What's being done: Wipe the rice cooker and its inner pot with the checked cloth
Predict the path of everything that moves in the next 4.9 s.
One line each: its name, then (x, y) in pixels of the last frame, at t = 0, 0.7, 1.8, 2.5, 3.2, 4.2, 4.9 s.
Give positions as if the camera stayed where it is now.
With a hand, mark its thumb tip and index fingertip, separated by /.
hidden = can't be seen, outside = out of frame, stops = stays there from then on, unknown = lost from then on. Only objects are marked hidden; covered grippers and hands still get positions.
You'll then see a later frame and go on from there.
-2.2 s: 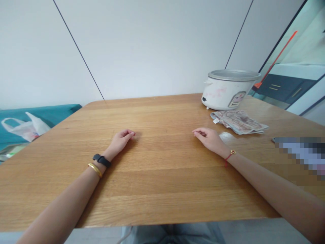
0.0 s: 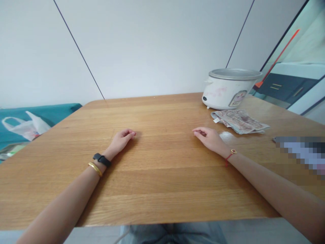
left hand: (136, 133)/(134, 137) (136, 133)/(134, 137) (136, 133)/(135, 137) (135, 133)/(135, 129) stops

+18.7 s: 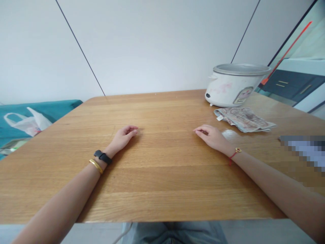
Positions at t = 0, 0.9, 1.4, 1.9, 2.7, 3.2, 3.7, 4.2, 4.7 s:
white rice cooker with inner pot: (236, 85) (236, 85) (236, 85) (236, 85) (236, 85) (236, 85) (227, 86) (161, 90) (107, 91)
left hand: (138, 131)/(138, 129) (138, 132)/(138, 129) (138, 131)/(138, 129) (138, 131)/(138, 129) (136, 131)/(137, 130) (193, 94)/(192, 94) (200, 70)/(208, 71) (127, 71)/(134, 76) (69, 77)/(75, 83)

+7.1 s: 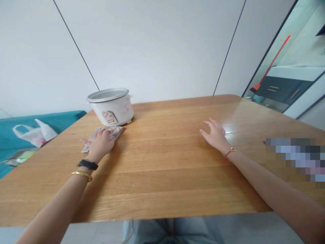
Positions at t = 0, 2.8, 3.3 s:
right hand: (201, 129)/(203, 122) (196, 138)/(194, 138) (196, 138)/(194, 138)

